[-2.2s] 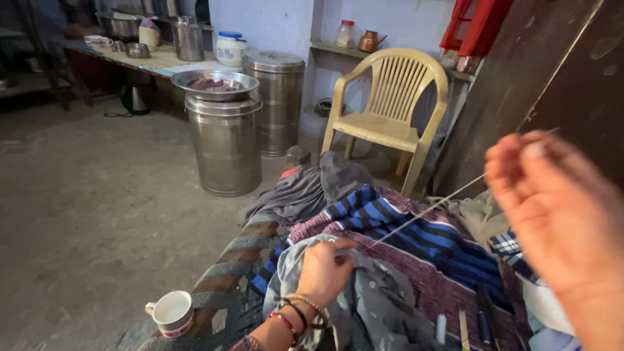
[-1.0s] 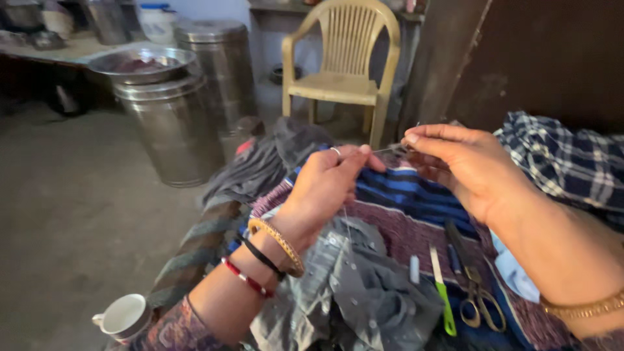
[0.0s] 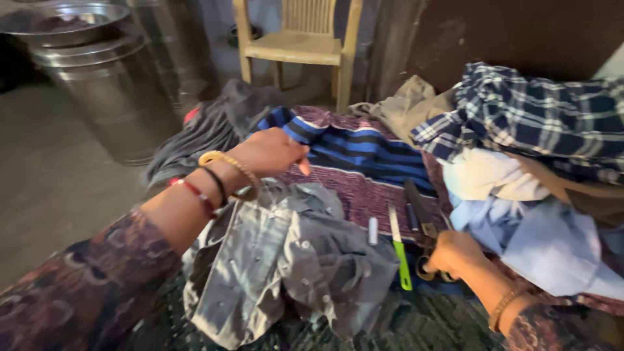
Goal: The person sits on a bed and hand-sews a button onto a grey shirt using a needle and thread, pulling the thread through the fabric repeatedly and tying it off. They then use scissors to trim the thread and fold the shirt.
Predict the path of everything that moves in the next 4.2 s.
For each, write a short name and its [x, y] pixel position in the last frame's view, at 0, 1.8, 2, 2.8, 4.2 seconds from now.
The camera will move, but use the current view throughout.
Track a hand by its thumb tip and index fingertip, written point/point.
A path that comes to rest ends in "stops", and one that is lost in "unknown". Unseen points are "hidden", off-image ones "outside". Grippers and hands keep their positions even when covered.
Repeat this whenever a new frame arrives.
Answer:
grey button-up shirt: [288, 261] [253, 242] [245, 246] [249, 242] [273, 225]
brass-handled scissors: [427, 232] [319, 225] [318, 231] hidden hidden
left hand: [306, 152]/[303, 169] [243, 233]/[239, 188] [246, 229]/[245, 181] [252, 229]/[262, 178] [339, 175]/[337, 186]
right hand: [427, 269]/[444, 260] [372, 232]/[379, 231] [385, 239]/[384, 238] unknown

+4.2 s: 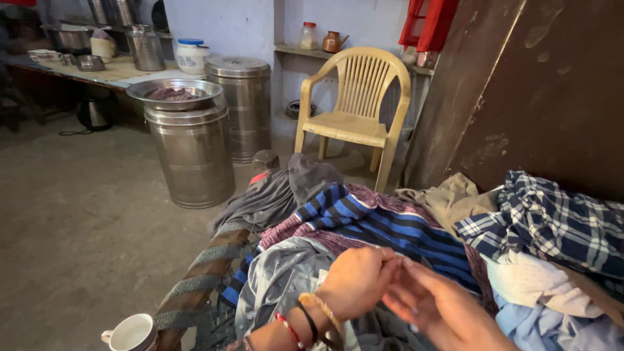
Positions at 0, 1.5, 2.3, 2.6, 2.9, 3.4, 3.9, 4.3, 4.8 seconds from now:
sewing needle with thread: hidden [564, 222] [482, 240] [460, 224] [458, 223] hidden hidden hidden hidden
small white thread spool: hidden hidden [407, 220] [433, 225] [442, 225] [444, 230] [471, 204] [592, 173] [485, 262]
left hand: [396, 263]/[393, 272] [419, 307]/[408, 303] [399, 219]/[398, 211] [418, 222]/[420, 211] [423, 223]/[428, 211] [427, 225]/[433, 215] [459, 217]/[463, 224] [442, 235]/[445, 247] [413, 255]/[409, 255]
right hand: [416, 258]/[398, 256] [586, 221]/[593, 218] [490, 244]/[486, 235] [472, 233]/[467, 224] [474, 228]/[468, 221] [466, 233]/[457, 220] [484, 219]/[483, 198] [589, 187]/[594, 174] [493, 281]/[482, 263]

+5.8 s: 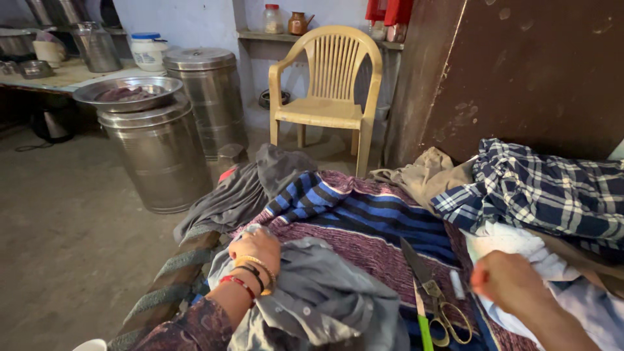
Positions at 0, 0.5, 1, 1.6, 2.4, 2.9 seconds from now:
grey button-up shirt: [312, 297] [291, 312] [231, 344] hidden [382, 14] outside
left hand: [269, 255]/[269, 246] [285, 267]/[259, 241] [268, 268]/[265, 259] [283, 182]/[252, 170] outside outside
right hand: [479, 285]/[477, 283] [446, 271]/[437, 260] [308, 286]/[305, 231] [413, 15]/[424, 14] outside outside

